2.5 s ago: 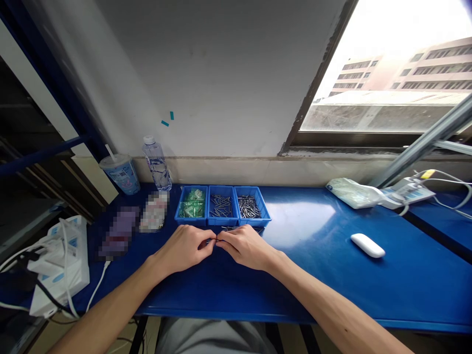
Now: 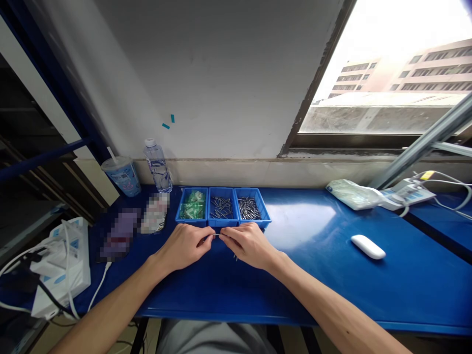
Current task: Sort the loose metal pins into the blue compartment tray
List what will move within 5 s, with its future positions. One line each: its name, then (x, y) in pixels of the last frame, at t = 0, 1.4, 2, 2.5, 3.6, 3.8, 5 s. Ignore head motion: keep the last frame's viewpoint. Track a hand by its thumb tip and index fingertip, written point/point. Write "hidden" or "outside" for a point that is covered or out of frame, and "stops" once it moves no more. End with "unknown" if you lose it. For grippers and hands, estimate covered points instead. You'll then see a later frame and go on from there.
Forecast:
left hand: (211, 236)/(215, 240) (209, 241)/(208, 251) stops
right hand: (221, 235)/(223, 242) (219, 238)/(221, 242) (218, 241)/(219, 239) (218, 242)/(221, 244) (218, 241)/(221, 244) (217, 243)/(220, 242) (216, 245)/(220, 245)

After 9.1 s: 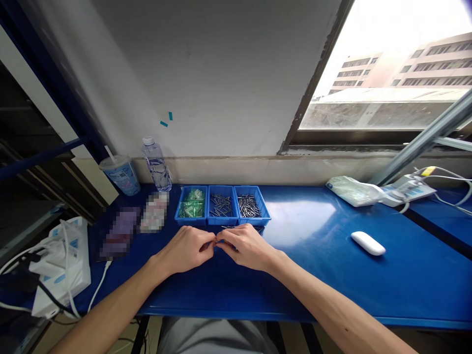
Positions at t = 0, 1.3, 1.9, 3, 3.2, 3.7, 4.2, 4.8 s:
small metal pin: (216, 241) (219, 228) hidden hidden hidden hidden hidden hidden
small metal pin: hidden hidden (208, 241) (218, 238) (216, 235) (216, 227) (217, 231) (216, 235)
left hand: (211, 243)/(204, 252) (213, 229)/(215, 232) (205, 239)/(206, 243) (214, 242)/(216, 243) (212, 240)/(215, 239) (209, 226)/(212, 225) (211, 232)/(216, 231) (211, 236)/(218, 237)
right hand: (218, 242)/(219, 245) (226, 228)/(226, 230) (219, 237)/(218, 238) (216, 243)/(219, 243) (217, 238)/(217, 235) (223, 230)/(221, 230) (221, 233)/(221, 234) (218, 239)/(219, 238)

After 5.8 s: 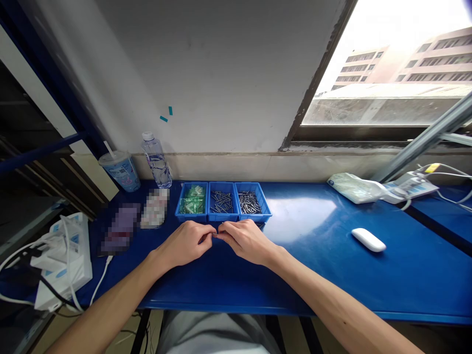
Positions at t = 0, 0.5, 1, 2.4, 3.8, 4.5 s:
left hand: (210, 235)/(218, 241) (212, 237)/(215, 244) (212, 238)/(215, 245) (211, 239)/(210, 249) stops

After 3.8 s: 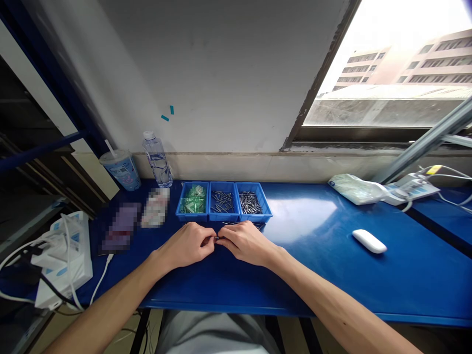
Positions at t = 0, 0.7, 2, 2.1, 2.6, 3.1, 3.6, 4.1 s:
small metal pin: (217, 237) (217, 237) (217, 237) (217, 237) (228, 221) hidden hidden hidden
left hand: (211, 239)/(210, 249) (211, 240)/(208, 249) (211, 240)/(206, 250) (211, 240)/(205, 250) (212, 239)/(226, 219) (194, 218)/(198, 219) (185, 223)/(188, 225) (189, 232)/(191, 229)
right hand: (217, 239)/(224, 243) (216, 239)/(221, 241) (217, 238)/(223, 242) (217, 238)/(222, 242) (233, 225)/(231, 229) (234, 204)/(235, 210) (227, 217)/(230, 224) (226, 219)/(231, 230)

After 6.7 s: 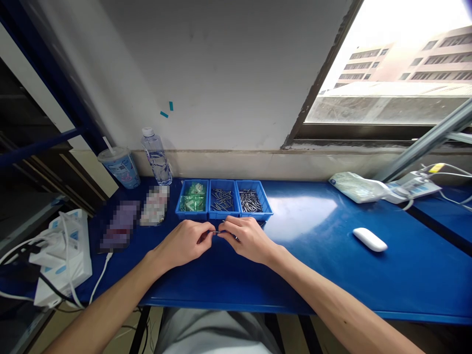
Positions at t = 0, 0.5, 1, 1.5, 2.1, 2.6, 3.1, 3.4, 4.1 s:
left hand: (211, 234)/(215, 237) (209, 235)/(211, 243) (209, 236)/(210, 244) (209, 237)/(207, 246) stops
right hand: (219, 231)/(220, 233) (218, 233)/(219, 234) (218, 234)/(219, 236) (216, 237)/(219, 234) (215, 237)/(219, 236) (216, 236)/(220, 239) (215, 237)/(222, 242) stops

